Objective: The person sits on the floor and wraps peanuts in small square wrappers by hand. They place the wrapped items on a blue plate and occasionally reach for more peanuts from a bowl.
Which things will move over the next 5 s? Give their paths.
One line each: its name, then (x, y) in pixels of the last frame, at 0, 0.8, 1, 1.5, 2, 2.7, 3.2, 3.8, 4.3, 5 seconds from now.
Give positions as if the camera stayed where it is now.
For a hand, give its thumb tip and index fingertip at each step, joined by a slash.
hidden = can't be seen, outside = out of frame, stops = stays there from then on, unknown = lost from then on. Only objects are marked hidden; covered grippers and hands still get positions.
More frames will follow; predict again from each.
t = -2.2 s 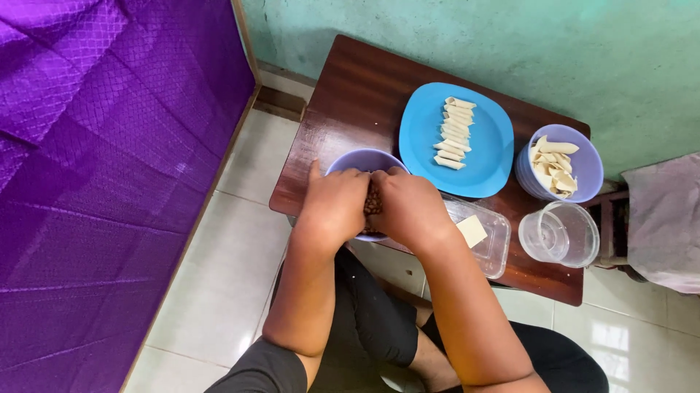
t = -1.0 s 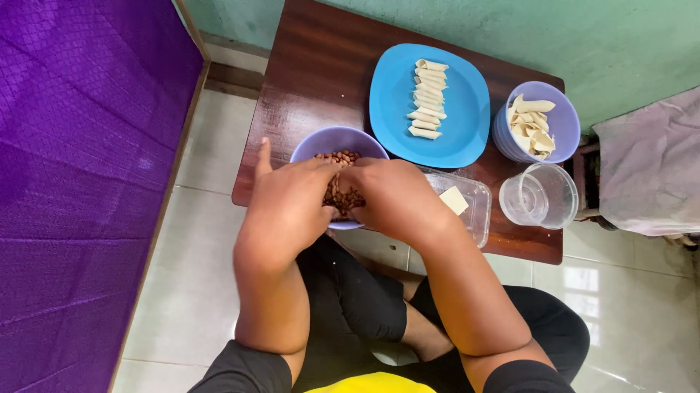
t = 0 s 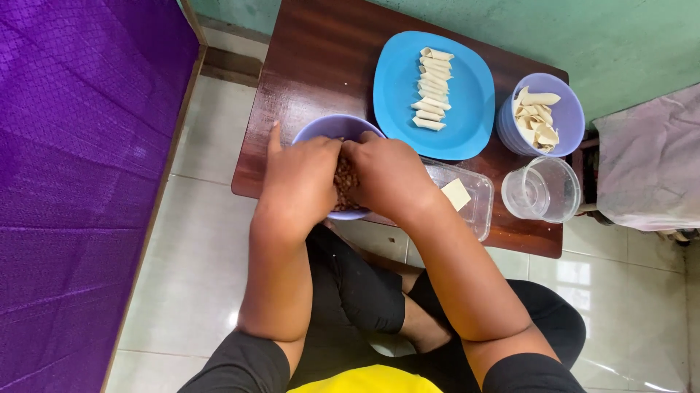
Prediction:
left hand: (326, 185)/(333, 154) (317, 188)/(335, 149) (316, 187)/(334, 147) (302, 169)/(331, 126) (318, 171)/(336, 134) (312, 181)/(335, 129) (338, 171)/(349, 120) (318, 161)/(336, 127) (319, 167)/(340, 140) (319, 168)/(335, 157)
right hand: (353, 187)/(351, 154) (357, 189)/(346, 181) (350, 170)/(344, 154) (336, 201)/(319, 181) (358, 168)/(346, 157) (365, 174)/(345, 154) (366, 177)/(361, 155) (349, 181)/(347, 180) (352, 184)/(347, 178) (349, 181)/(344, 173)

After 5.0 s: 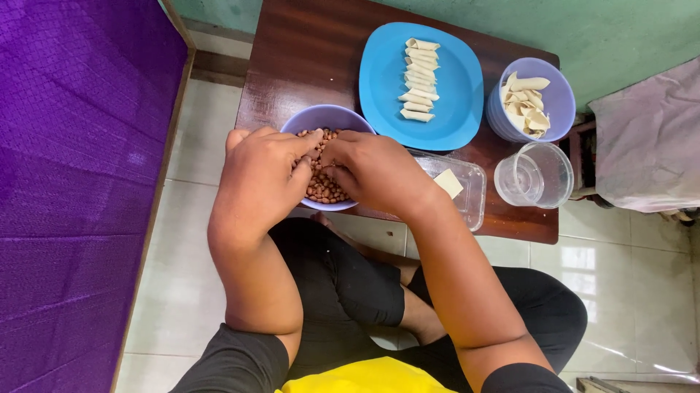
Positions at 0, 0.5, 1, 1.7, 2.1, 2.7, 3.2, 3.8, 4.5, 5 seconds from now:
reddish-brown peanut: hidden (412, 175) (498, 198) (504, 200) (504, 198) (499, 199) stops
left hand: (306, 161)/(322, 150) (402, 178)/(407, 152) (502, 205)/(509, 199) (509, 199)/(503, 197) (504, 199)/(502, 193) (495, 195)/(491, 196) stops
right hand: (337, 173)/(332, 165) (418, 174)/(412, 169) (502, 192)/(485, 195) (500, 206)/(516, 199) (508, 195)/(511, 194) (504, 196)/(508, 193) (500, 195)/(506, 194) stops

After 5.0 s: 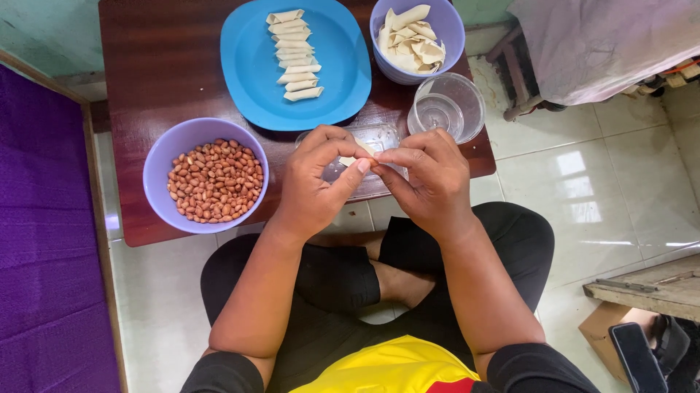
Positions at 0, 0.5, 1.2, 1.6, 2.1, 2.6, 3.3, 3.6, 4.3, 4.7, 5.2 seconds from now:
reddish-brown peanut: (373, 162) (374, 161) (372, 161) (372, 163) (373, 162) (373, 163) (379, 168) (377, 169) (265, 187) hidden hidden
left hand: (368, 161)/(368, 160) (370, 161)/(369, 158) (368, 159)/(370, 157) (369, 164)/(369, 161) (369, 162)/(370, 160) (367, 159)/(368, 160) (375, 168)/(375, 164) (369, 163)/(372, 163) (202, 200)/(200, 184) (150, 219)/(154, 199) (168, 220)/(172, 199)
right hand: (378, 157)/(379, 154) (379, 156)/(378, 154) (378, 156)/(378, 155) (375, 158)/(377, 156) (374, 159)/(377, 155) (374, 161)/(377, 158) (373, 162)/(381, 163) (379, 158)/(381, 159) (274, 190)/(271, 176) (196, 192)/(192, 185) (212, 172)/(217, 176)

